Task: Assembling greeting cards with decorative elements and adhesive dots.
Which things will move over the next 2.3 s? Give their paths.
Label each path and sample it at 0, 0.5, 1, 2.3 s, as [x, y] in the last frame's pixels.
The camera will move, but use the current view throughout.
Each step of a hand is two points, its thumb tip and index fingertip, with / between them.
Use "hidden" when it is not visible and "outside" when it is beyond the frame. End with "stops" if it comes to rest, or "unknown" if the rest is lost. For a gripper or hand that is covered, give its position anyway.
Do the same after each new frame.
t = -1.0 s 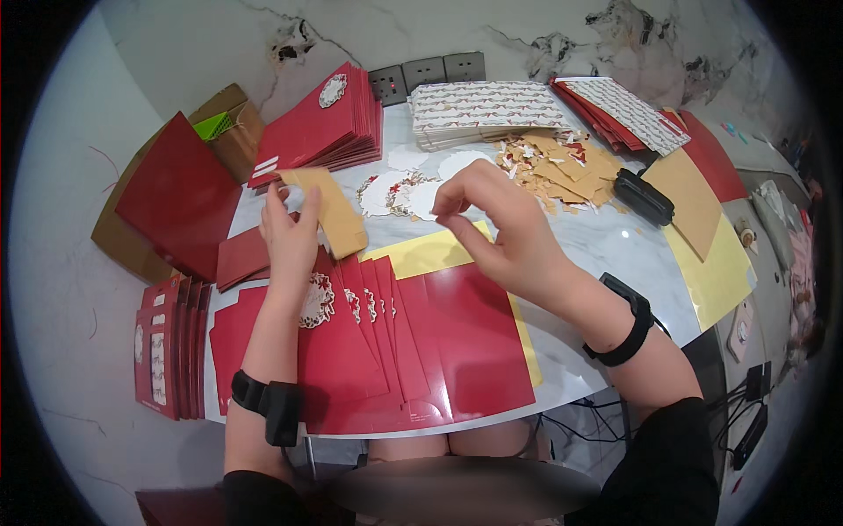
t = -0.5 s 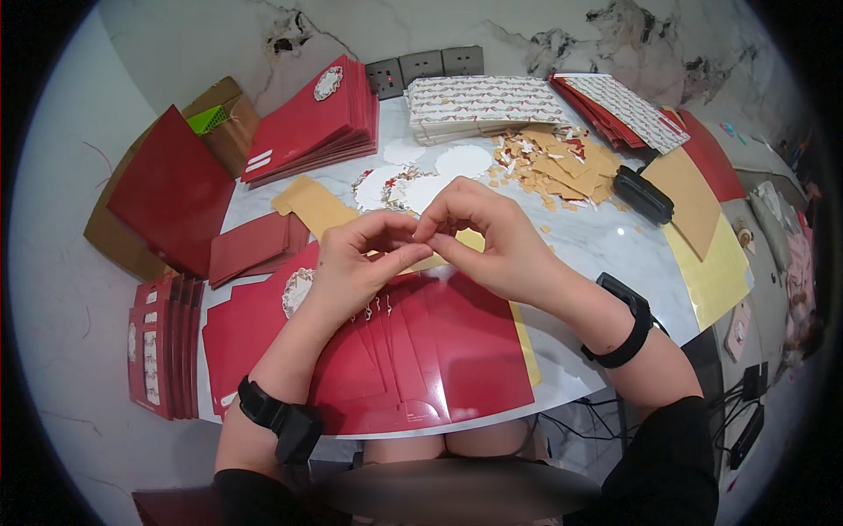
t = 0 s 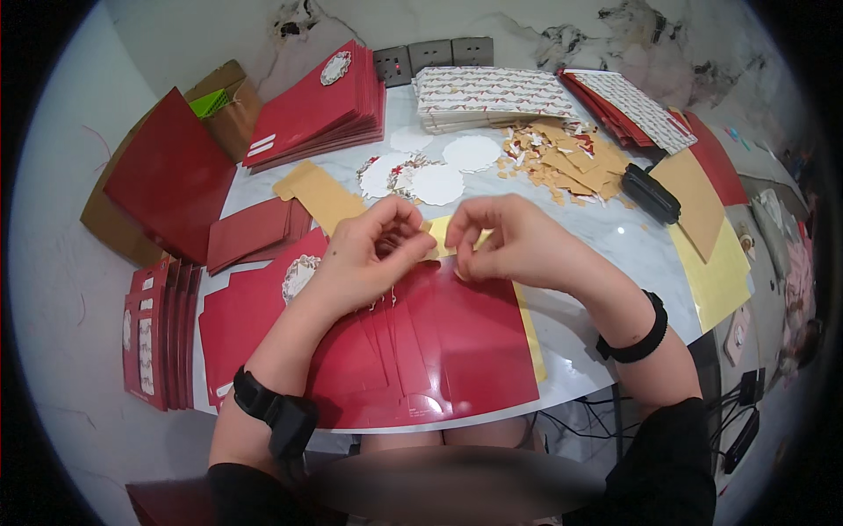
small adhesive square: [458, 271] [470, 284] stops
small adhesive square: [427, 225] [442, 219] [434, 213] [341, 146]
left hand: [426, 244]/[418, 226] [441, 289]/[432, 224] [441, 291]/[430, 221] [400, 213]/[340, 150]
right hand: [466, 269]/[455, 251] [477, 271]/[474, 257] [473, 265]/[474, 244] [548, 174]/[550, 174]

